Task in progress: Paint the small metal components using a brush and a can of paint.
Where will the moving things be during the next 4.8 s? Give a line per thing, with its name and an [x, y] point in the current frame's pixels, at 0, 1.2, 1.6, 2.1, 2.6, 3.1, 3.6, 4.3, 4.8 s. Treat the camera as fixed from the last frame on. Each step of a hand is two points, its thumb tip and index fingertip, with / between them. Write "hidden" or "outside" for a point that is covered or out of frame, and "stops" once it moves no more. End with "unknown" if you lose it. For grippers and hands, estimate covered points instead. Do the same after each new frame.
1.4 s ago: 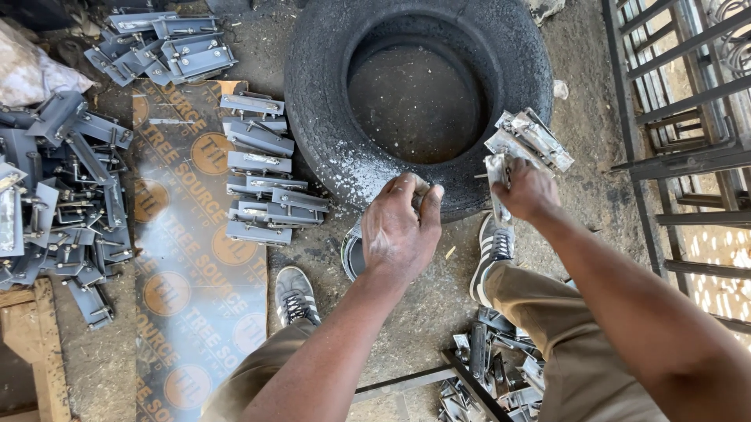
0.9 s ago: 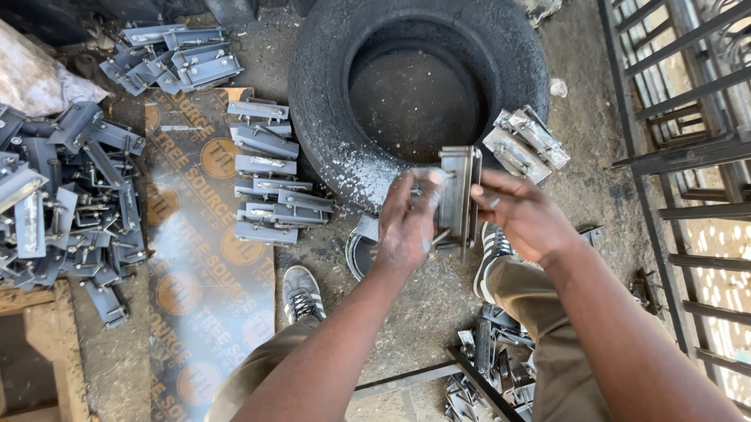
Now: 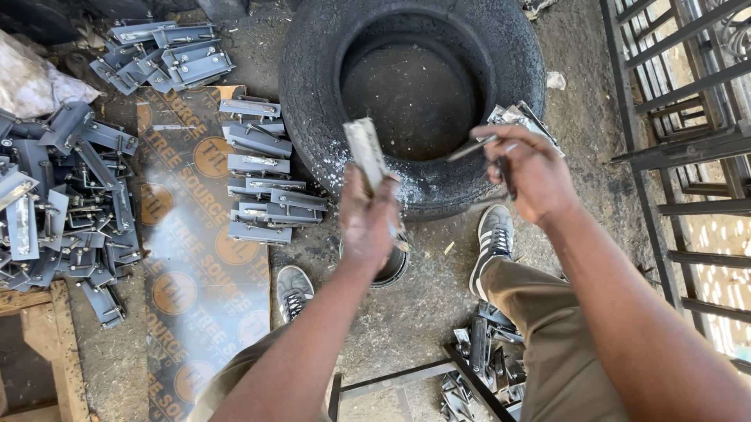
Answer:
metal angle bracket: [368, 164] [356, 180] [410, 154] [447, 133] [392, 149] [394, 171] [382, 183] [377, 187] [379, 181]
narrow metal handle bar: hidden [351, 164] [427, 148] [487, 147] [548, 96] [474, 157] [474, 165] [466, 159] hidden
long thin bolt: [469, 149] [454, 164] stops
long thin bolt: [507, 178] hidden hidden hidden [460, 198] stops
left hand: [394, 184]/[384, 166] [365, 187]/[368, 180] [412, 171]/[407, 158] [451, 164]/[453, 142] [396, 159]/[387, 143] [379, 162]/[394, 162] [369, 156]/[381, 176] [375, 160]/[375, 178] [377, 143]/[379, 155]
right hand: [492, 151]/[475, 136] [379, 210]/[382, 194] [423, 194]/[427, 174] [466, 174]/[465, 157] [532, 107]/[507, 141] [473, 172]/[481, 171] [476, 176]/[476, 167] [470, 162]/[471, 158] [446, 159]/[449, 148]

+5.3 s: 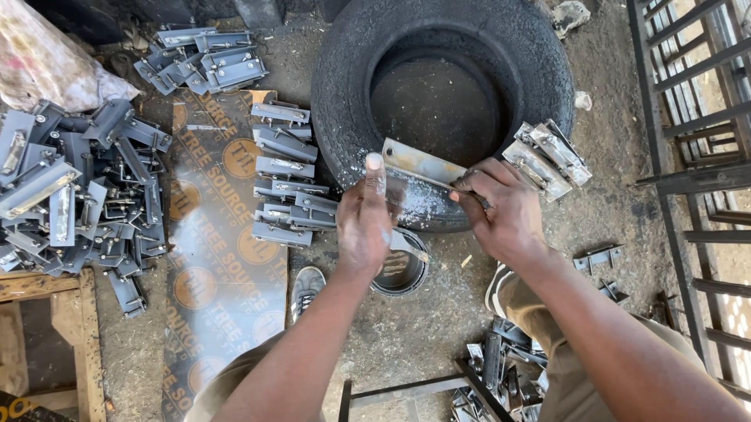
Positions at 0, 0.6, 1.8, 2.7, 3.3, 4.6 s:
metal angle bracket: [422, 170] [374, 181] [355, 169] [385, 156] [399, 170] [400, 168]
green-handled paintbrush: [410, 246] [410, 246] [415, 264] [463, 213] [504, 165] [497, 169]
left hand: [378, 173]/[397, 183] [366, 191]/[370, 217] [345, 182]/[357, 205] [351, 178]/[366, 184] [362, 185]/[373, 198] [364, 183]/[375, 189]
right hand: [453, 192]/[461, 192] [435, 233]/[441, 225] [410, 262]/[413, 261] [505, 201]/[493, 215] [546, 148]/[535, 156] [542, 151]/[536, 159]

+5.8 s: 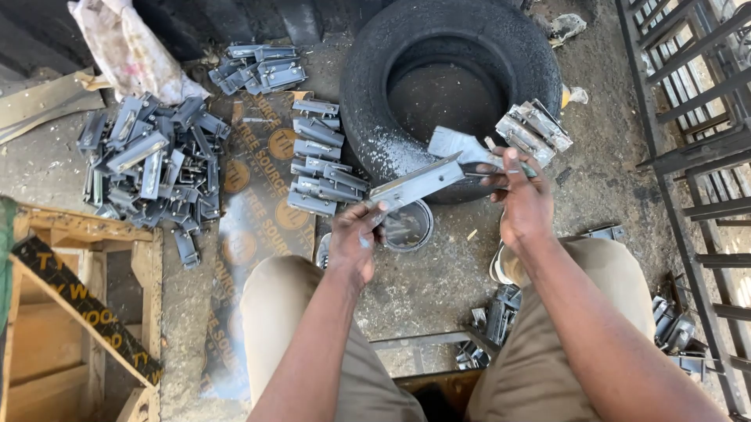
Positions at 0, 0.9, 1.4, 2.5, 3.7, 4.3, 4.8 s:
metal angle bracket: [417, 184] [400, 208] [403, 209] [394, 198] [349, 194] [358, 185] [372, 195]
green-handled paintbrush: [479, 154] [450, 200] [450, 214] [480, 197] [413, 231] [431, 211] [398, 182]
left hand: [385, 207]/[388, 212] [392, 212]/[394, 220] [386, 210]/[387, 214] [363, 214]/[369, 225] [338, 204]/[336, 208] [325, 181]/[330, 191] [348, 180]/[347, 193]
right hand: [515, 153]/[499, 155] [474, 184]/[470, 193] [472, 201]/[470, 209] [492, 192]/[489, 196] [417, 234]/[419, 231] [451, 213]/[451, 213] [422, 191]/[420, 182]

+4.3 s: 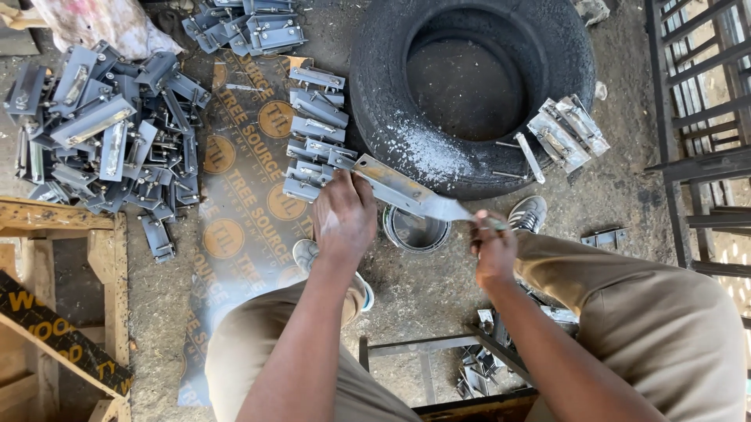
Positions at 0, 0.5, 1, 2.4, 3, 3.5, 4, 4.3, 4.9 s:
metal angle bracket: [393, 185] [408, 198] [405, 197] [386, 182] [383, 177] [401, 185] [393, 178] [393, 177] [402, 174]
green-handled paintbrush: [458, 212] [448, 187] [463, 195] [444, 212] [468, 206] [385, 197] [471, 205] [431, 198] [504, 194]
left hand: [355, 179]/[357, 191] [382, 179]/[377, 193] [384, 180]/[381, 196] [357, 183]/[360, 197] [350, 182]/[354, 193] [355, 184]/[359, 198] [353, 182]/[359, 197] [354, 180]/[360, 194] [360, 176]/[368, 191]
right hand: [482, 216]/[480, 216] [478, 201]/[473, 189] [488, 209]/[485, 197] [454, 225]/[452, 220] [474, 226]/[474, 220] [398, 225]/[390, 219] [473, 234]/[469, 227] [427, 227]/[419, 224] [510, 219]/[505, 215]

